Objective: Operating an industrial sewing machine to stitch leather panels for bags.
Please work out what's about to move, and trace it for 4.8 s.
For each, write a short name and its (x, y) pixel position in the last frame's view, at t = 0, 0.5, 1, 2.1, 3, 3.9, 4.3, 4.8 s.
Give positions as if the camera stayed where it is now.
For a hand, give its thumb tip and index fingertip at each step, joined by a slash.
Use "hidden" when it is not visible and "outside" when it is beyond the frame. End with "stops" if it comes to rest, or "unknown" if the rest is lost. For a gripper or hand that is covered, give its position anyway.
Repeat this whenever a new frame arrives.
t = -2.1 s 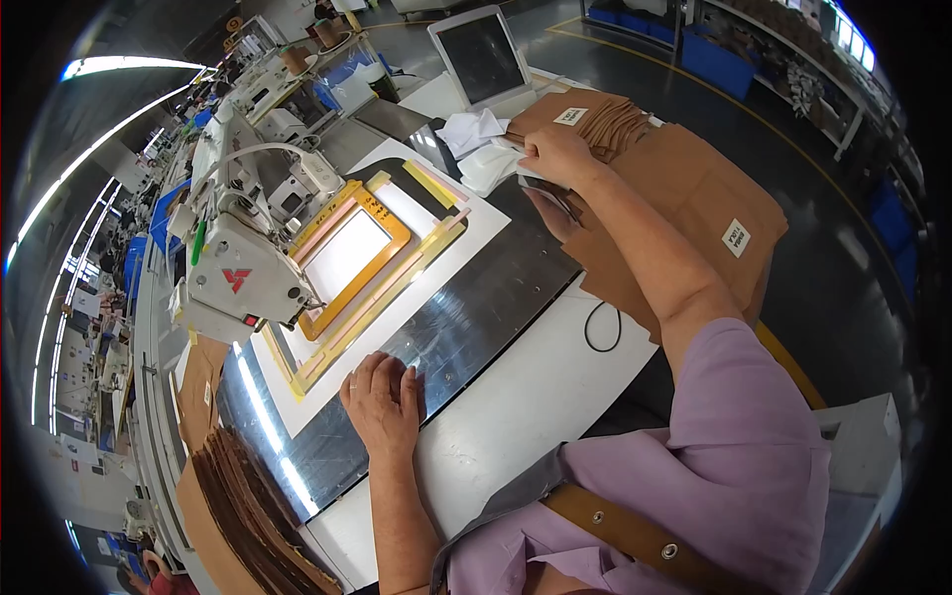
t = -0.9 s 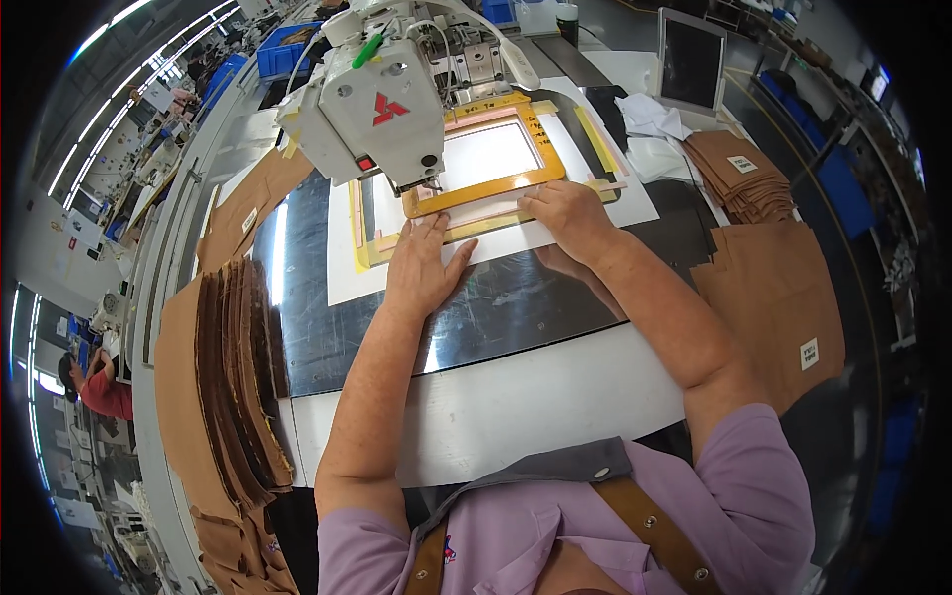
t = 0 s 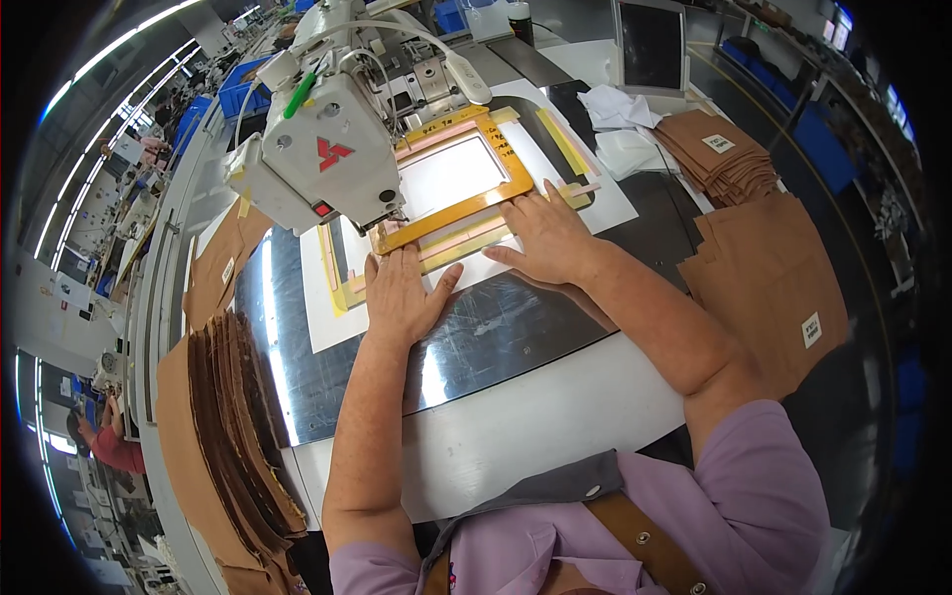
brown leather panel: (184, 446) (184, 446) (184, 446) (188, 483) (352, 370) (517, 365) (519, 358) (499, 337)
left hand: (458, 267)/(407, 240) (454, 260)/(393, 232) (299, 302)/(266, 303) (199, 387)/(191, 387) (496, 380)/(487, 344) (544, 354)/(544, 304) (423, 329)/(387, 279) (368, 271)/(362, 281)
right hand: (488, 252)/(505, 201) (491, 245)/(509, 200) (523, 205)/(553, 167) (531, 194)/(550, 159) (542, 181)/(543, 166) (533, 234)/(542, 177) (532, 212)/(535, 210) (533, 199)/(543, 195)

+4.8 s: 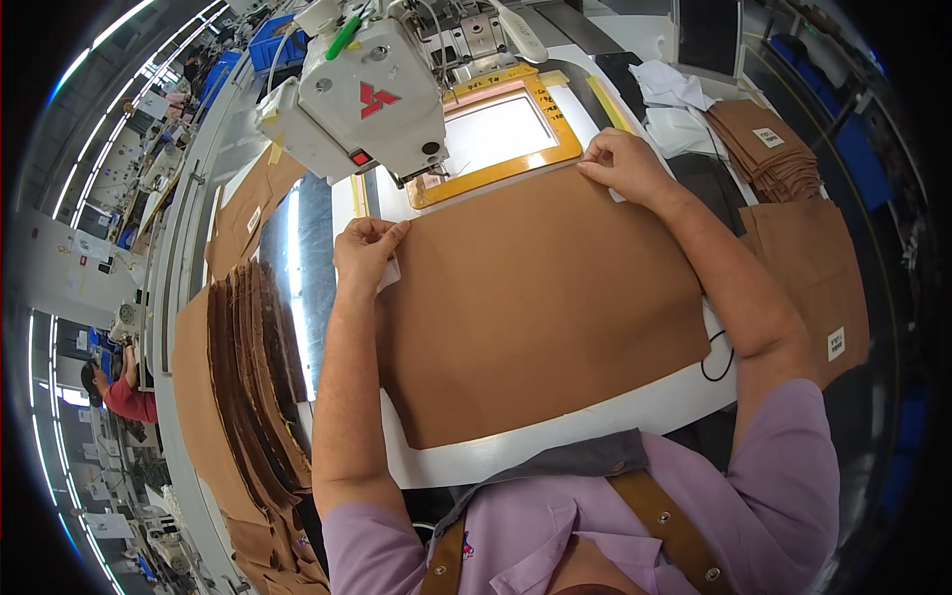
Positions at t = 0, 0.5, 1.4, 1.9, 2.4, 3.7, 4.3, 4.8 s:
brown leather panel: (538, 305) (520, 244) (570, 320) (580, 314) (580, 316) (577, 319) (580, 324) (586, 334)
left hand: (407, 224)/(400, 234) (372, 179)/(365, 175) (487, 273)/(480, 223) (542, 238)/(508, 183) (513, 235)/(465, 189) stops
right hand: (585, 168)/(594, 166) (552, 117)/(558, 117) (583, 214)/(587, 165) (587, 211)/(580, 165) (584, 214)/(580, 168) (578, 218)/(575, 168) (578, 212)/(583, 163) (584, 205)/(594, 151)

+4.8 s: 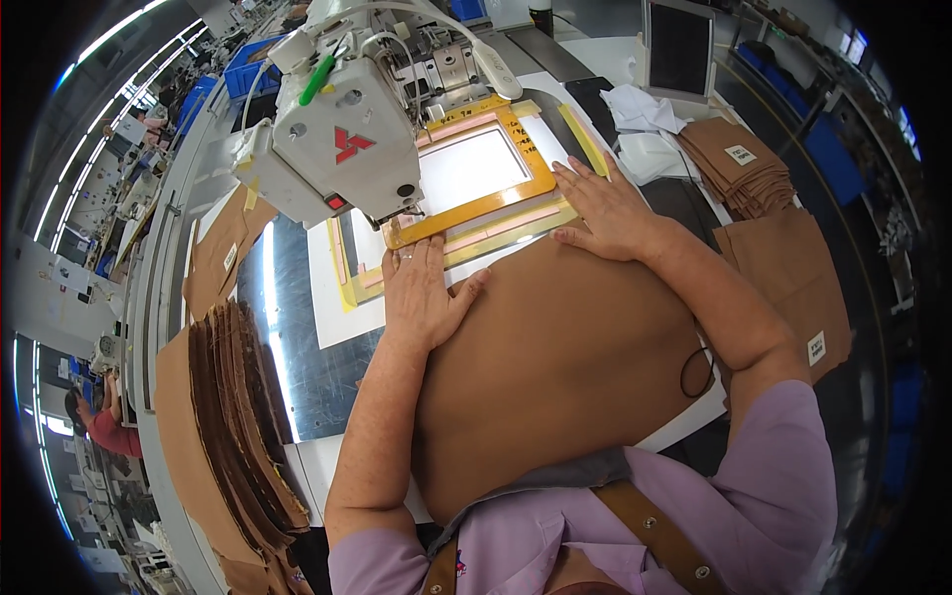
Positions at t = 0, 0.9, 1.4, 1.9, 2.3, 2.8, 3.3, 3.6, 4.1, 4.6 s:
brown leather panel: (562, 364) (520, 370) (538, 358) (525, 367) (519, 365) (526, 355) (519, 312) (491, 251) (490, 197) (466, 189)
left hand: (483, 272)/(434, 227) (485, 265)/(436, 225) (478, 262)/(435, 225) (448, 337)/(423, 317) (419, 327)/(404, 315) (399, 294)/(394, 297) (378, 249)/(371, 256) (357, 195)/(346, 186) (392, 247)/(375, 230) (368, 242)/(348, 216)
right hand: (553, 235)/(561, 177) (495, 262)/(507, 200) (542, 230)/(562, 184) (546, 253)/(541, 206) (544, 269)/(542, 231) (579, 216)/(588, 214) (555, 174)/(566, 173) (522, 123)/(530, 127) (547, 133)/(547, 112) (573, 197)/(580, 162)

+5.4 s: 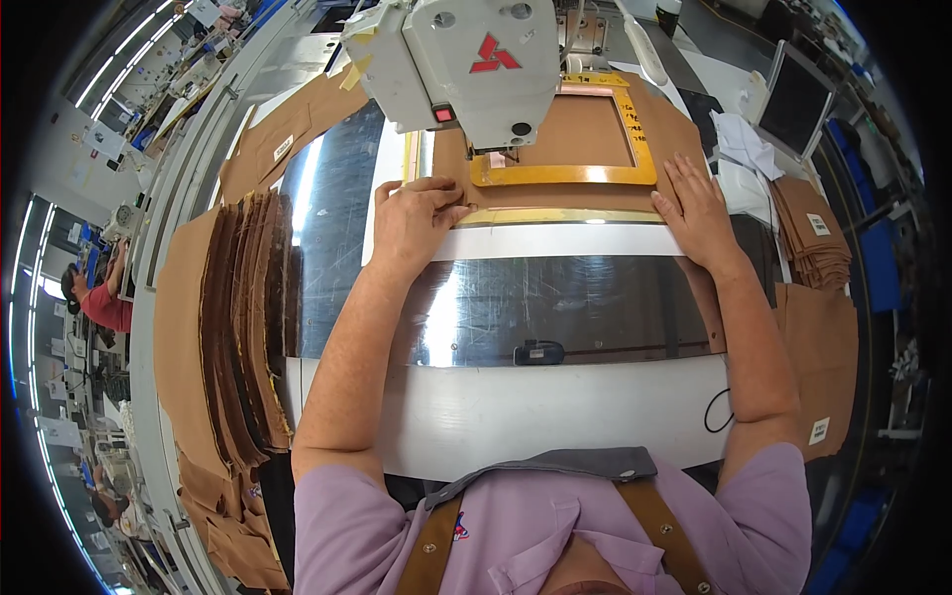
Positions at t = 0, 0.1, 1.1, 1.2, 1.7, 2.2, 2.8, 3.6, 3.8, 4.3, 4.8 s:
brown leather panel: (565, 149) (566, 149) (552, 155) (552, 151) (556, 148) (550, 147) (572, 149) (584, 150) (581, 152) (570, 145) (564, 145)
left hand: (470, 210)/(454, 193) (462, 212)/(452, 200) (414, 221)/(422, 204) (409, 216)/(418, 198) (448, 233)/(438, 186) (461, 245)/(441, 193) (448, 239)/(435, 187) (443, 238)/(439, 198) (440, 240)/(437, 199) (443, 240)/(435, 205) (440, 239)/(430, 205)

